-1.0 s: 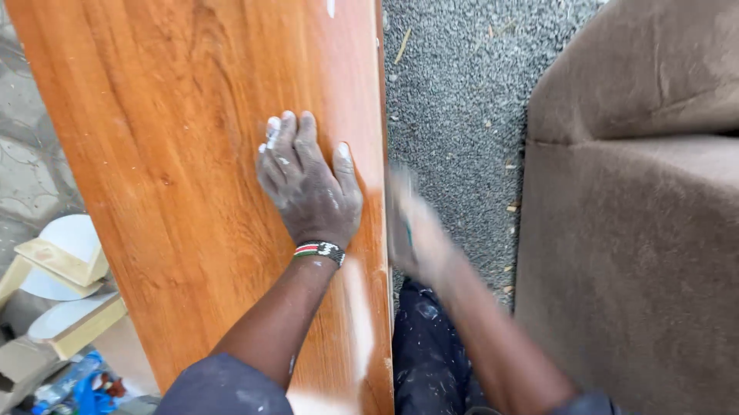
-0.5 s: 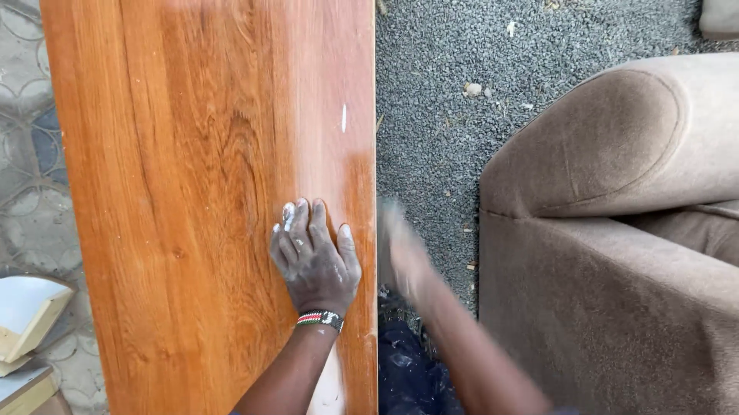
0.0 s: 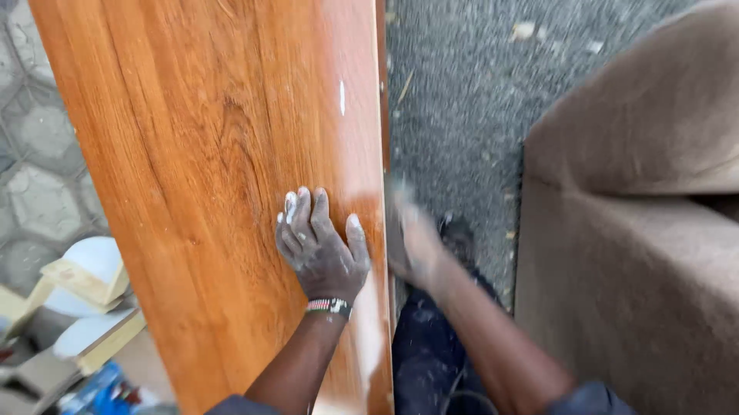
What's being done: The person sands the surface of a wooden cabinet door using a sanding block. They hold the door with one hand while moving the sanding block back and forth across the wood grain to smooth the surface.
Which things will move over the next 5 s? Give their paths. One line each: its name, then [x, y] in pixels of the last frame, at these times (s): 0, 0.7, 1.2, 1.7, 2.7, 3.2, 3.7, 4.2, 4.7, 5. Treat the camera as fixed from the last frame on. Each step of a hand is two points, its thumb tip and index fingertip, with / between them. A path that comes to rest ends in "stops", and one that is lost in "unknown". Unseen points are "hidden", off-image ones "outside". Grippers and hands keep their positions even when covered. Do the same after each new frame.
grey sandpaper-wrapped sanding block: [397, 224] [396, 279] [390, 231] [378, 201] [386, 264] [396, 271] [392, 281] [399, 314] [398, 312] [391, 110]
right hand: [367, 249]/[348, 232] [392, 247]/[388, 240] [376, 212]/[370, 196] [368, 226]/[357, 228] [383, 285]/[362, 293] [386, 243]/[382, 213] [376, 285]/[388, 232] [393, 280]/[382, 289] [411, 263]/[368, 272] [385, 101]/[366, 81]

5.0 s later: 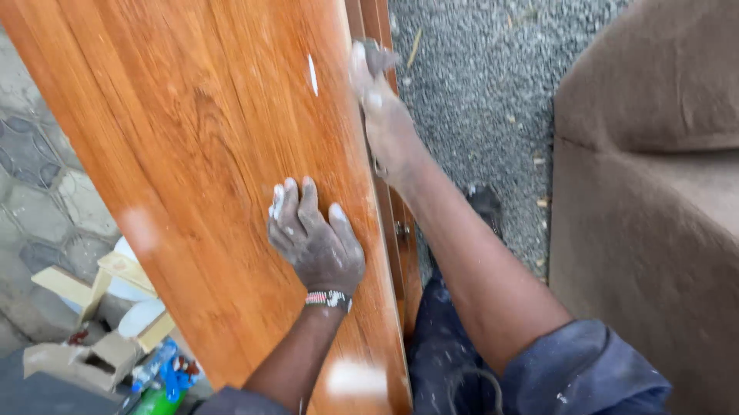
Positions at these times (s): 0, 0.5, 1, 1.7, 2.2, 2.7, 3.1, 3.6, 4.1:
grey sandpaper-wrapped sanding block: [374, 83] [483, 244] [501, 242] [496, 243] [473, 268] [450, 271] [460, 271] [452, 313] [455, 300]
left hand: [332, 208]/[307, 185] [392, 238]/[389, 214] [392, 166]/[370, 166] [384, 293]/[385, 286] [391, 292]/[392, 277] [367, 139]/[368, 104] [365, 171]/[351, 119] [387, 302]/[384, 301] [351, 221]/[343, 261]
right hand: [360, 73]/[346, 51] [458, 238]/[445, 211] [481, 235]/[470, 206] [472, 248]/[470, 215] [457, 264]/[457, 240] [455, 261]/[445, 243] [469, 258]/[484, 200] [444, 312]/[454, 266] [441, 302]/[447, 271]

